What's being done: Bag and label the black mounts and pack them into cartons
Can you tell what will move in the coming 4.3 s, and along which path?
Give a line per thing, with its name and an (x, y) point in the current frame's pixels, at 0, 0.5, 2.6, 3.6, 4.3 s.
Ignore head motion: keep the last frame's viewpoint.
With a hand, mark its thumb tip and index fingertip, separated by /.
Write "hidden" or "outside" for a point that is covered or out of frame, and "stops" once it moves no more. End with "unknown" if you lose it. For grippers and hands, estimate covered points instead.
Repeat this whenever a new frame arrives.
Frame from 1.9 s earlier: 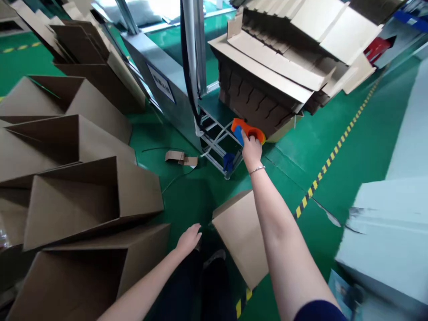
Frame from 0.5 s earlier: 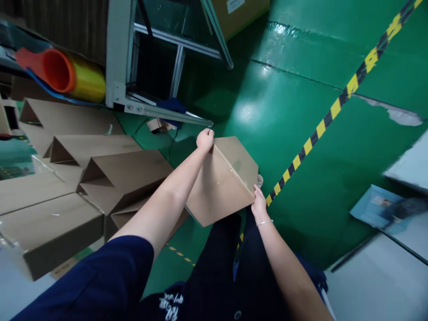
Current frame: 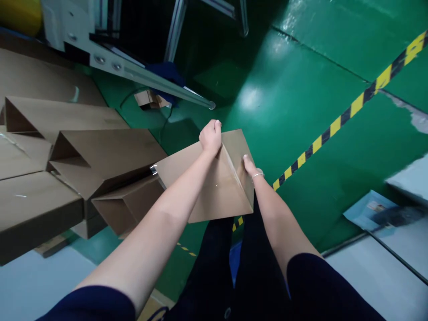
open brown cardboard carton: (209, 178) (198, 187) hidden (171, 193) (138, 213)
left hand: (218, 120)/(220, 129) (209, 128)/(217, 127) unknown

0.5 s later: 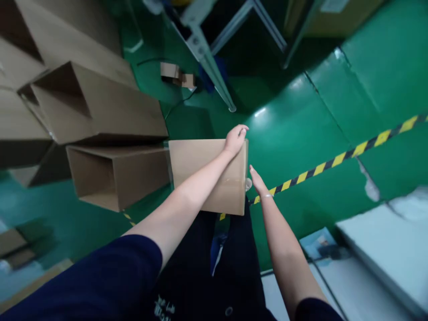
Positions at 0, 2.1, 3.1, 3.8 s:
open brown cardboard carton: (207, 176) hidden (170, 171) (127, 178)

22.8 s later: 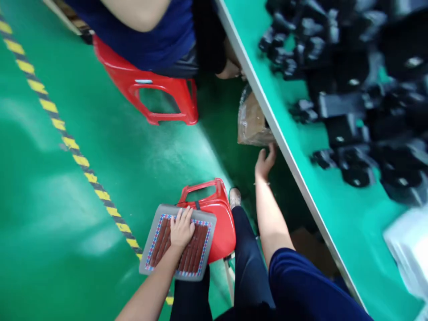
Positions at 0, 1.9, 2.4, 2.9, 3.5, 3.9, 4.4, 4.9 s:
stack of flat cardboard sheets: hidden (265, 284) (258, 267) outside hidden hidden hidden outside
left hand: (190, 221)/(191, 209) (272, 291)/(262, 276) (263, 281)/(254, 268) unknown

